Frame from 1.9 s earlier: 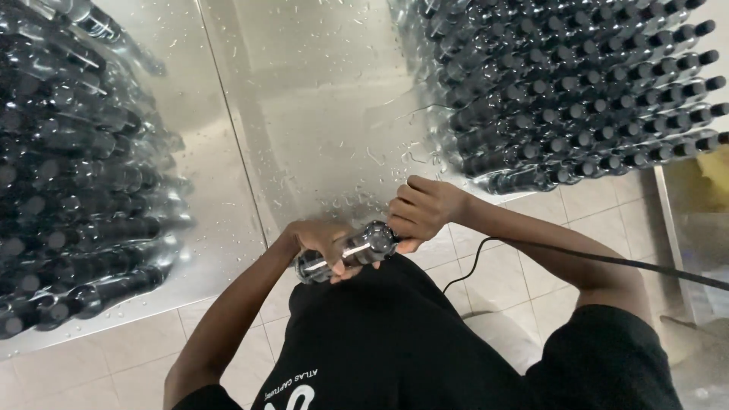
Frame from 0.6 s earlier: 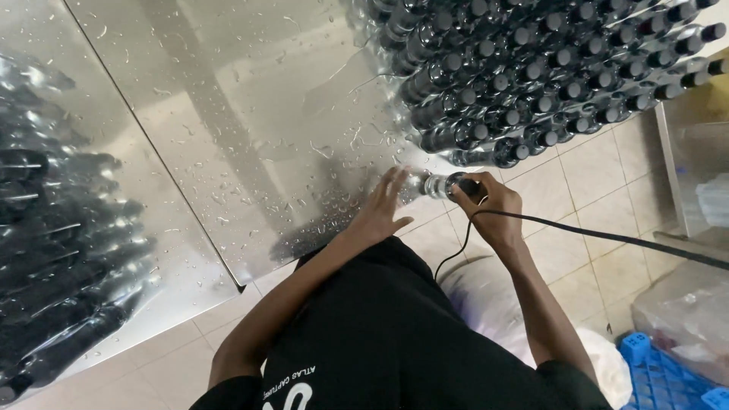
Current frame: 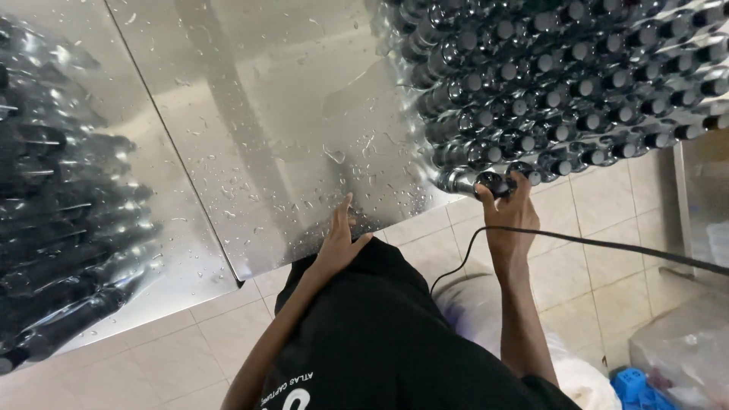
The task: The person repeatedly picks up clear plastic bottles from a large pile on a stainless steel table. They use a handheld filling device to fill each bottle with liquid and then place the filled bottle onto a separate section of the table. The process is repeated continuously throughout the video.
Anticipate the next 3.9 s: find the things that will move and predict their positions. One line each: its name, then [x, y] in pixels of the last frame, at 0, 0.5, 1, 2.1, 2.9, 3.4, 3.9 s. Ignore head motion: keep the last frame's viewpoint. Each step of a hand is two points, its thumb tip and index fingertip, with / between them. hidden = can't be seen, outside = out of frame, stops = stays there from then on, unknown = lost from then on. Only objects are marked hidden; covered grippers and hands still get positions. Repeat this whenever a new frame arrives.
clear plastic bottle with black cap: hidden hidden outside [253, 207] [243, 235] [208, 262] [163, 296]
left hand: [371, 234]/[350, 195] [283, 261]/[251, 221] [178, 297]/[144, 267] [273, 217]/[271, 209] [265, 263]/[261, 238] [220, 294]/[221, 258] [172, 322]/[186, 303]
right hand: [479, 186]/[513, 175] [318, 135]/[331, 101] outside [275, 159]/[297, 172] [256, 201]/[256, 178] [223, 238]/[235, 195] [197, 237]/[228, 218]

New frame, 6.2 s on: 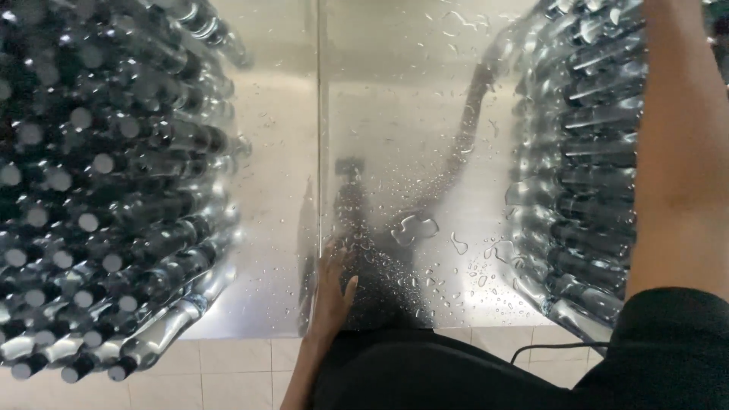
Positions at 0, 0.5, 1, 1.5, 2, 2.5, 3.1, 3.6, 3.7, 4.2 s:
clear plastic bottle with black cap: [196, 28] [196, 28] [232, 127] [278, 253] [355, 281] [375, 298] [367, 330] [360, 344] [358, 352] [369, 393]
left hand: [355, 279]/[344, 250] [332, 285]/[317, 257] [276, 318]/[260, 292] [310, 300]/[271, 222] [371, 289]/[371, 272] [391, 309]/[391, 291] [375, 354]/[386, 321] [370, 390]/[379, 339] [359, 392]/[370, 366] [359, 405]/[389, 408]

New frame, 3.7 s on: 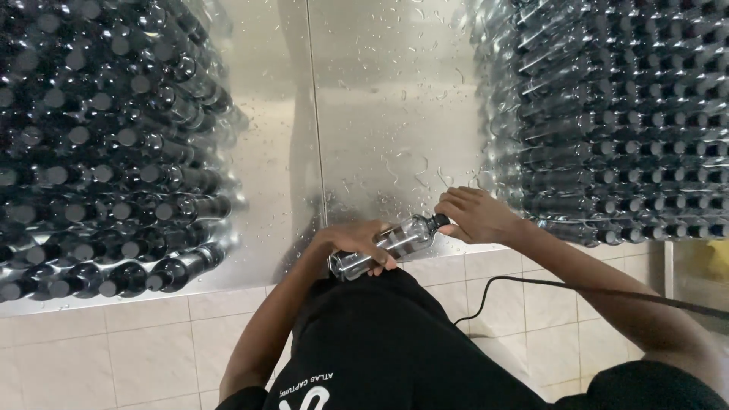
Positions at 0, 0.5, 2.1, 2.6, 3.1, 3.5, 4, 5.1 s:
clear plastic bottle with black cap: [385, 247] [402, 263] hidden hidden hidden hidden hidden hidden
clear plastic bottle with black cap: [194, 75] [194, 75] [194, 75] [194, 75] [194, 75] [194, 75] [251, 145] [382, 221]
left hand: [394, 266]/[398, 253] [396, 271]/[420, 280] [359, 228]/[332, 203] [359, 233]/[339, 204] [318, 255]/[300, 232] [299, 247]/[283, 223] [286, 223]/[243, 189] [395, 232]/[394, 228]
right hand: [440, 231]/[440, 212] [460, 259]/[462, 230] unknown

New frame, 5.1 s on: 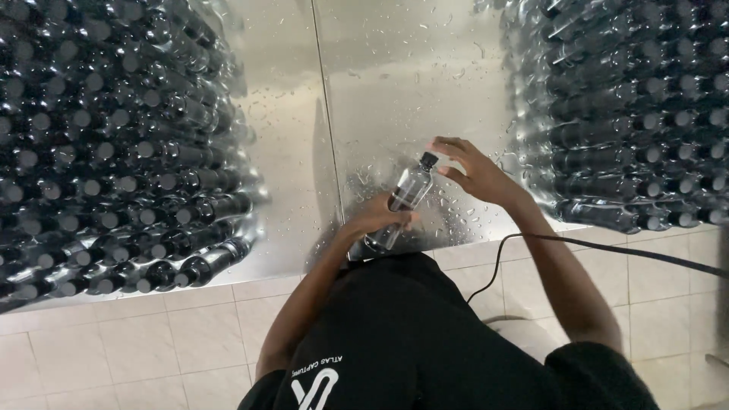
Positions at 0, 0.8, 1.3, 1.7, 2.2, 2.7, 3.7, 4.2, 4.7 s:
clear plastic bottle with black cap: [400, 205] [395, 232] [399, 243] [433, 193] [483, 98] outside hidden hidden hidden
left hand: [412, 216]/[412, 212] [402, 254]/[395, 252] [403, 260]/[414, 261] [427, 208]/[433, 187] [456, 144]/[458, 91] [386, 212]/[368, 177] [375, 231]/[358, 196] [359, 231]/[341, 201] [320, 248]/[300, 224]
right hand: [437, 165]/[430, 148] [446, 218]/[443, 191] [450, 232]/[456, 209] [468, 181]/[478, 191] [505, 76]/[504, 72] outside outside [362, 20]/[359, 3] [180, 113]/[166, 90]

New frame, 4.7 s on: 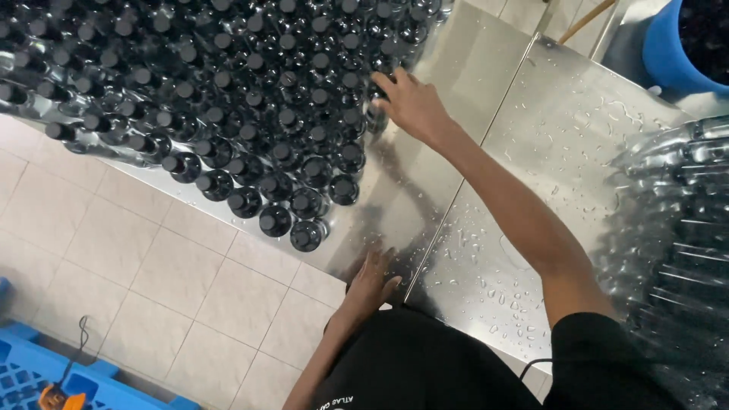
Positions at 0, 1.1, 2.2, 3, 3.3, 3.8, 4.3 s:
clear plastic bottle with black cap: [379, 100] [475, 272] [513, 306] [492, 305] [494, 305] [496, 296] [493, 291]
left hand: [403, 278]/[396, 245] [487, 293]/[482, 284] [505, 329]/[508, 314] [484, 327]/[486, 320] [482, 325]/[487, 319] [489, 317]/[496, 305] [483, 312]/[493, 299]
right hand: [375, 98]/[375, 75] [593, 312]/[577, 294] [577, 299]/[565, 280] [553, 305]/[546, 288] [556, 311]/[551, 283] [566, 298]/[559, 273] [559, 295]/[552, 275]

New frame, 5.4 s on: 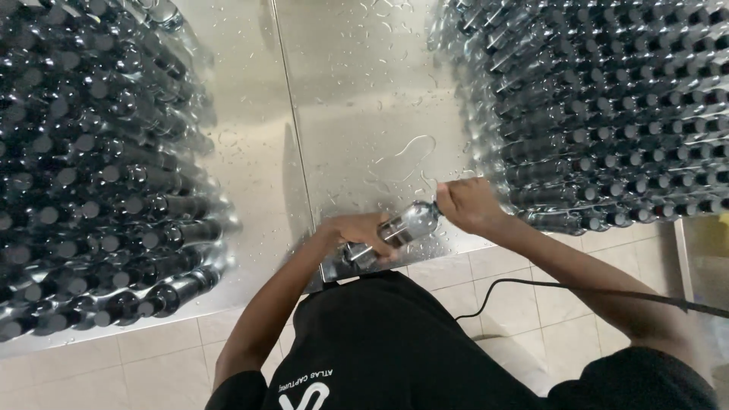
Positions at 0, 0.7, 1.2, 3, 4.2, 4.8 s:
clear plastic bottle with black cap: [393, 235] [413, 211] [421, 237] hidden hidden hidden
clear plastic bottle with black cap: hidden hidden hidden hidden [289, 217] [366, 211]
left hand: [394, 259]/[398, 242] [417, 233]/[415, 210] [417, 261]/[434, 249] [337, 251]/[310, 223] [312, 237]/[268, 204] [382, 215]/[376, 208]
right hand: [440, 195]/[456, 209] [461, 201]/[462, 183] [473, 218]/[477, 203] [526, 46]/[510, 14] [279, 230]/[298, 175] [419, 206]/[436, 187]

